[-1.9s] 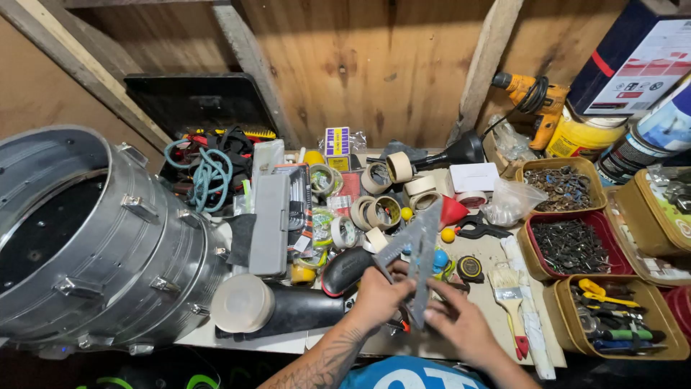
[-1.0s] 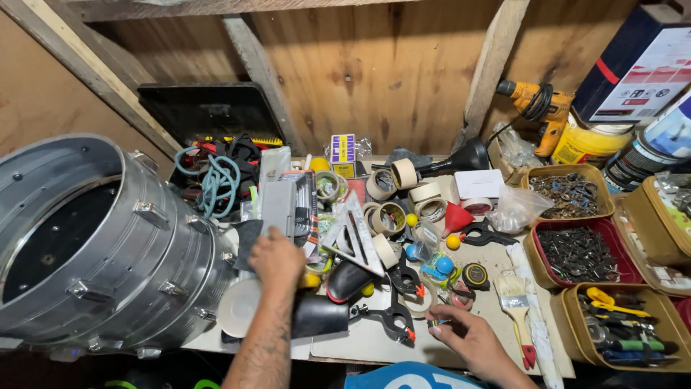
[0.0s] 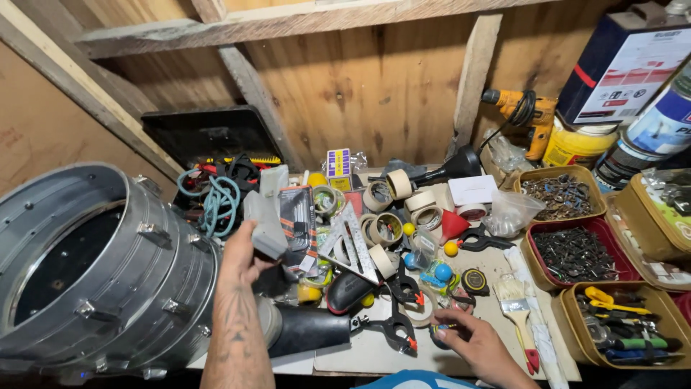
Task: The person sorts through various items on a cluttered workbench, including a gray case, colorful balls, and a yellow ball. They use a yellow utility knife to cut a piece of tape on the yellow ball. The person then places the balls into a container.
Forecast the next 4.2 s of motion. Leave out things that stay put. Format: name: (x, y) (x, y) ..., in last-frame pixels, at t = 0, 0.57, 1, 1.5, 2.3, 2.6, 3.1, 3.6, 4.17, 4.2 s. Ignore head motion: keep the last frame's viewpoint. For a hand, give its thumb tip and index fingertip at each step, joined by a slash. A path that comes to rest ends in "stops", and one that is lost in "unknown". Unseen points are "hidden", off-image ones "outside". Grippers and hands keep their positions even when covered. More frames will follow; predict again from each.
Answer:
gray socket set case: (265, 224) (427, 265) (445, 271) (452, 274) (437, 278) (435, 280) (437, 278) (443, 277) (447, 274) (442, 272)
left hand: (256, 223)/(269, 227) (409, 321)/(398, 269) (423, 330)/(423, 280) (423, 335)/(430, 283) (405, 304)/(406, 269) (397, 290)/(403, 266) (410, 309)/(407, 271) (421, 340)/(428, 284) (431, 340)/(424, 269) (432, 338)/(419, 265)
right hand: (438, 333)/(433, 314) (430, 270)/(426, 266) (448, 282)/(442, 275) (452, 292)/(445, 277) (456, 300)/(449, 283) (458, 301)/(449, 281) (457, 299)/(448, 283) (453, 293)/(446, 277) (451, 296)/(446, 280) (449, 298)/(442, 277)

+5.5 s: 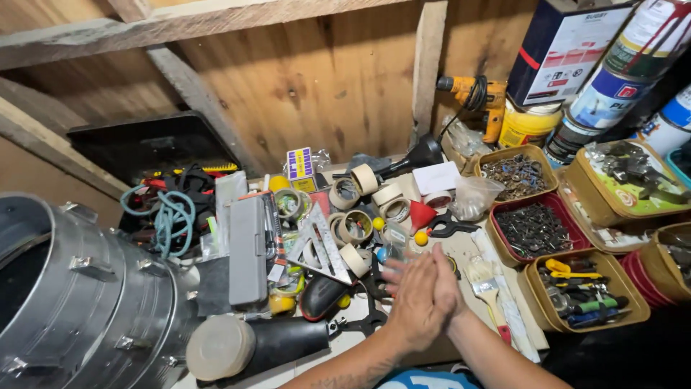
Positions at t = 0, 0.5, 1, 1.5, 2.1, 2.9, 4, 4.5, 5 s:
masking tape roll with yellow core: (356, 226) (356, 226) (385, 226) (450, 233) (463, 246) stops
yellow ball: (378, 224) (378, 224) (378, 224) (378, 224) (378, 224) (380, 216) hidden (478, 324) (512, 355)
blue ball: (381, 255) (381, 255) (381, 255) (381, 255) (381, 255) (381, 255) hidden (473, 306) (505, 331)
left hand: (451, 296)/(443, 254) (442, 309)/(456, 276) (409, 266)/(395, 254) (466, 288)/(455, 251) (392, 239)/(385, 231) (388, 218)/(373, 209) (408, 251)/(396, 240) (479, 295)/(475, 283) (421, 275)/(422, 257)
right hand: (440, 242)/(397, 248) (417, 280)/(408, 281) (501, 316)/(491, 307) (492, 322)/(481, 317) (527, 341)/(517, 337) (537, 350)/(530, 349) (506, 328)/(496, 324) (477, 287)/(472, 293) (518, 304)/(502, 323)

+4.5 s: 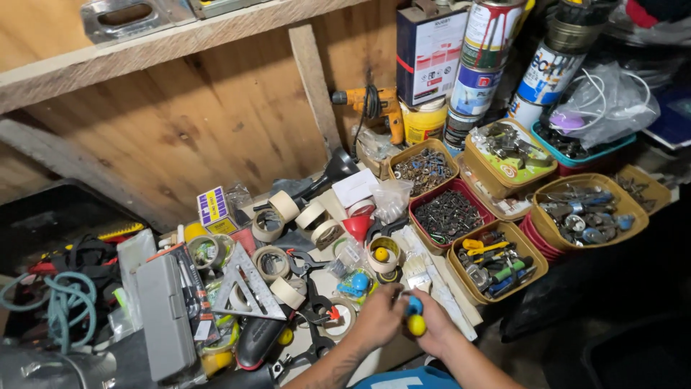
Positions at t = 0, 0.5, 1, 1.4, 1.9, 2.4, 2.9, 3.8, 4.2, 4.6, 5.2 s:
yellow ball: (416, 324) (449, 345) (436, 325) (431, 307) (437, 310) (429, 313) (453, 356) (489, 373) (448, 342) (436, 347) (461, 271)
golden yellow ball: (381, 254) (381, 254) (381, 254) (381, 254) (381, 254) (381, 254) (381, 254) (405, 291) (419, 312) (398, 327) (416, 266)
blue ball: (413, 306) (447, 321) (428, 303) (420, 284) (439, 287) (435, 293) (442, 335) (478, 350) (437, 323) (418, 333) (447, 260)
blue ball: (360, 281) (361, 279) (399, 278) (383, 278) (373, 281) (393, 294) (428, 313) (472, 326) (439, 305) (415, 316) (432, 248)
left hand: (405, 298)/(403, 286) (359, 289)/(357, 271) (394, 273)/(397, 264) (378, 289)/(385, 264) (375, 282)/(374, 269) (396, 305)/(390, 283) (431, 316)/(420, 295) (390, 247)/(383, 245) (421, 322)/(414, 308) (396, 334)/(399, 316) (311, 340)/(298, 328)
right hand: (409, 288)/(405, 295) (445, 295)/(436, 316) (426, 296)/(422, 287) (428, 277)/(416, 267) (454, 263)/(435, 288) (438, 274)/(428, 284) (433, 313)/(424, 314) (479, 329)/(466, 326) (449, 307)/(425, 310) (426, 314)/(407, 323) (439, 255)/(434, 255)

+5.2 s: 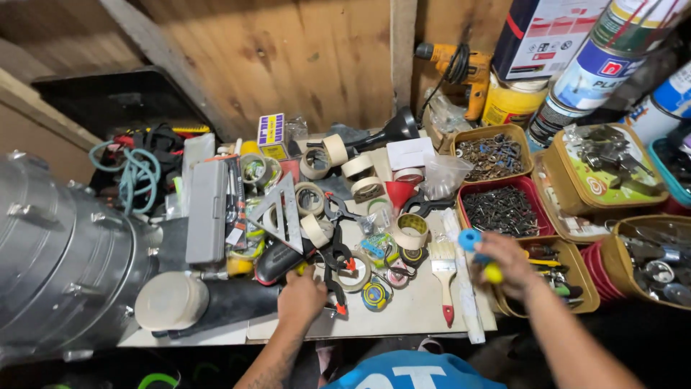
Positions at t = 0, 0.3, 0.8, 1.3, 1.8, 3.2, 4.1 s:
yellow ball: (492, 273) (492, 264) (492, 250) (492, 236) stops
golden yellow ball: (447, 250) (466, 226) (494, 191) stops
blue ball: (482, 257) (486, 246) (493, 230) (499, 216) stops
blue ball: (470, 240) (482, 213) (475, 210) (480, 209) stops
yellow clacker balls on a string: (302, 269) (302, 267) (301, 268) (295, 273) (289, 274) (224, 216) (138, 135)
small blue plastic handle with cord: (373, 249) (373, 249) (373, 249) (363, 249) (388, 261) (433, 291) (390, 270)
left hand: (320, 282)/(312, 267) (328, 273)/(315, 258) (328, 275)/(313, 265) (322, 284)/(310, 270) (313, 286)/(304, 284) (233, 219)/(226, 205) (179, 146)/(144, 113)
right hand: (474, 249)/(469, 247) (477, 222)/(488, 210) (467, 218)/(467, 205) (372, 268)/(371, 255) (388, 258)/(386, 256) (434, 289)/(439, 291) (387, 280)/(387, 274)

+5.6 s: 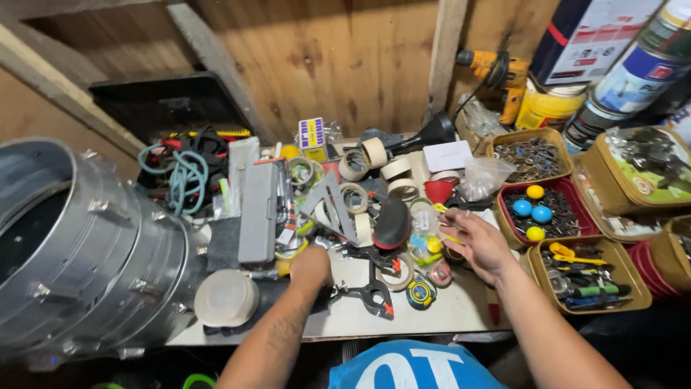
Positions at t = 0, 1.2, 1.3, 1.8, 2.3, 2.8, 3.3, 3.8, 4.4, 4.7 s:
green ball: hidden (414, 246) (415, 245) (442, 250) (526, 223) stops
yellow clacker balls on a string: (434, 244) (454, 289) (465, 283) (458, 290) (483, 304) (488, 305) (473, 274) (461, 290) (414, 264) (405, 255)
left hand: (322, 263)/(321, 266) (404, 234)/(422, 254) (405, 230)/(426, 253) (442, 246)/(448, 246) (513, 228)/(503, 214) (484, 286)/(485, 267) (459, 254)/(472, 257) (468, 296)/(469, 280) (422, 270)/(418, 249) (417, 262)/(411, 241)
right hand: (458, 217)/(447, 213) (469, 281)/(464, 274) (468, 284)/(464, 275) (478, 296)/(469, 289) (490, 317)/(483, 310) (494, 277)/(485, 268) (511, 210)/(501, 219) (518, 229)/(511, 240) (516, 268)/(506, 269) (506, 271)/(496, 267)

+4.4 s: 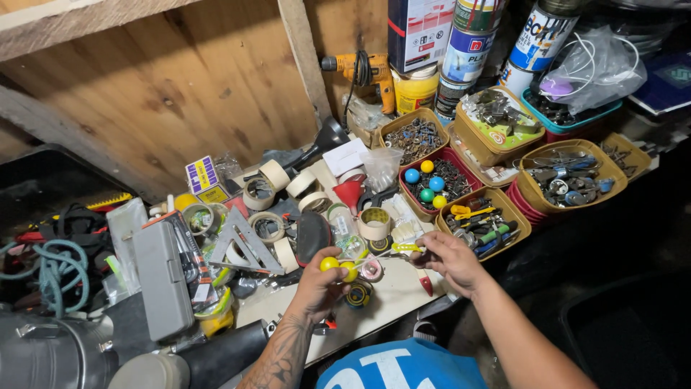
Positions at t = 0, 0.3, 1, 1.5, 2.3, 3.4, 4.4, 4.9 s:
yellow clacker balls on a string: (339, 268) (329, 263) (355, 273) (368, 295) (393, 280) (487, 298) (413, 264) (380, 266)
yellow utility knife: (475, 213) (475, 213) (475, 213) (475, 213) (475, 213) hidden (374, 234) (330, 251)
left hand: (347, 271)/(340, 253) (339, 267)/(329, 248) (358, 289)/(361, 251) (355, 264)/(357, 261) (384, 283)/(389, 265) (478, 219)/(477, 219) (368, 249)/(375, 247) (328, 263)/(333, 270)
right hand: (425, 240)/(418, 243) (420, 244)/(412, 244) (356, 306)/(351, 266) (369, 277)/(370, 284) (397, 275)/(396, 283) (486, 298)/(485, 304) (414, 259)/(416, 266) (380, 256)/(382, 263)

